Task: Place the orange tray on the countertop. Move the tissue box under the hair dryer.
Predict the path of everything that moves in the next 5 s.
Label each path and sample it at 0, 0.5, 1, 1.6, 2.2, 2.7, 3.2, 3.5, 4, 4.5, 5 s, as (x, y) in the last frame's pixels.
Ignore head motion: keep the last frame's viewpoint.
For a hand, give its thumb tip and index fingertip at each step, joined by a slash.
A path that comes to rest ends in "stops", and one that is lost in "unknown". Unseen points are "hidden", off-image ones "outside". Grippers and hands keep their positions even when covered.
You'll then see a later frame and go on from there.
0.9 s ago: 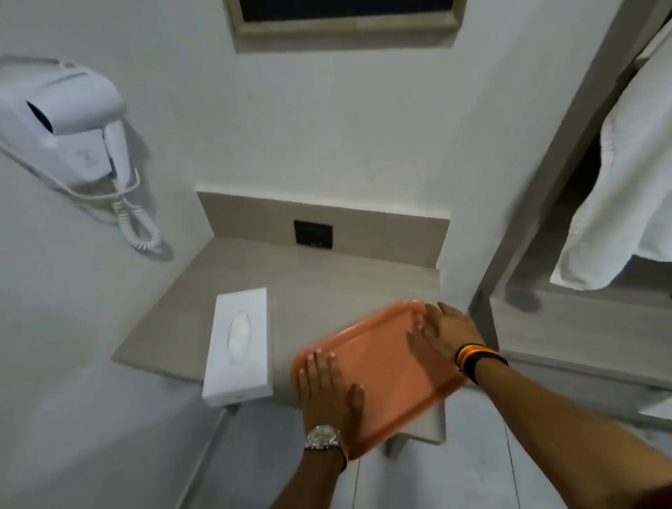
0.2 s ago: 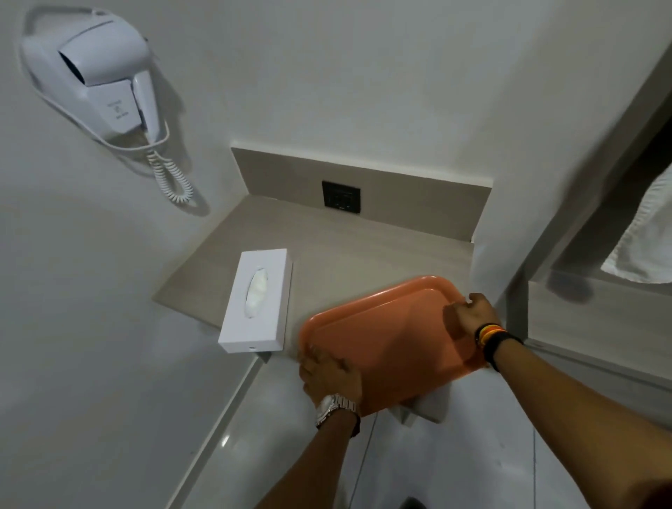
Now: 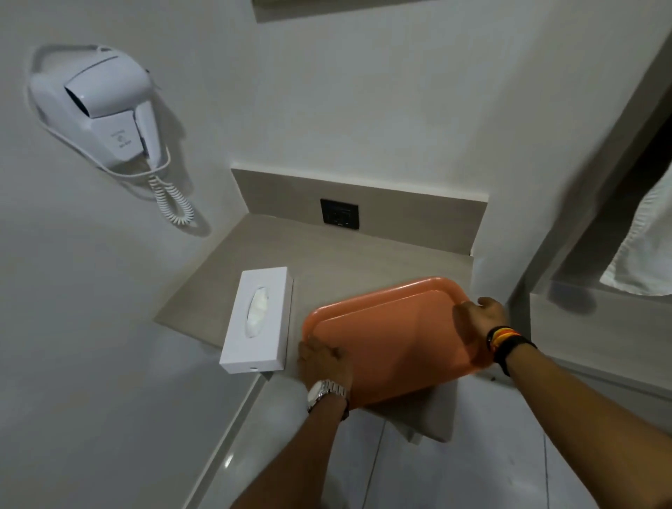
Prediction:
orange plastic tray: (397, 341) (385, 293) (365, 278) (354, 272) (350, 267) stops
white tissue box: (258, 318) (258, 318) (258, 318) (258, 318) (258, 318) (258, 318) (258, 318) (255, 321) (250, 322) (223, 262) (233, 248)
left hand: (336, 349)/(312, 339) (328, 271)/(315, 263) (317, 249)/(306, 242) (309, 252)/(297, 235) (324, 311)/(319, 294) (325, 303)/(314, 272) (292, 292)/(284, 270) (243, 319)/(226, 304) (231, 330)/(223, 312) (200, 256)/(202, 249) (210, 238)/(214, 238)
right hand: (464, 303)/(479, 301) (446, 278)/(463, 278) (410, 264)/(428, 268) (388, 260)/(405, 266) (337, 314)/(356, 292) (335, 308)/(354, 284) (313, 302)/(324, 278) (270, 316)/(284, 295) (248, 327)/(257, 309) (216, 265)/(227, 255) (226, 248)/(242, 243)

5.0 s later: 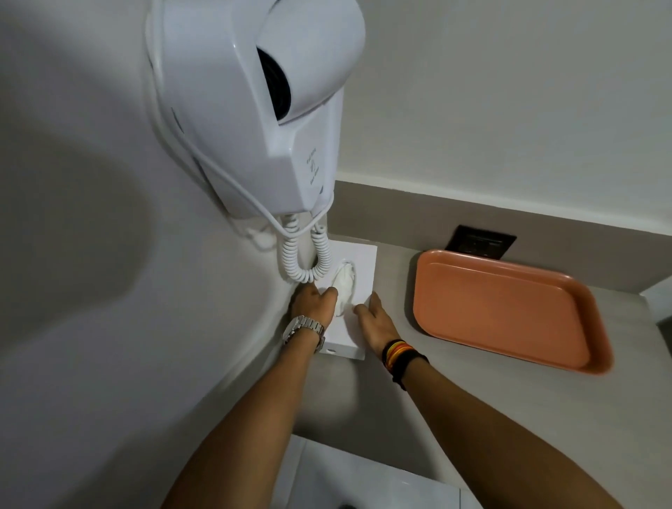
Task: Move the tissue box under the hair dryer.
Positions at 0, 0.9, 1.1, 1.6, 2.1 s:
white tissue box: (342, 295) (342, 297) (343, 298) (343, 289) (340, 270)
left hand: (335, 293)/(326, 286) (361, 384)/(340, 345) (364, 382)/(344, 342) (367, 370)/(344, 331) (358, 345)/(338, 307)
right hand: (358, 306)/(366, 292) (375, 404)/(385, 364) (382, 412)/(389, 372) (384, 415)/(390, 376) (385, 416)/(390, 377)

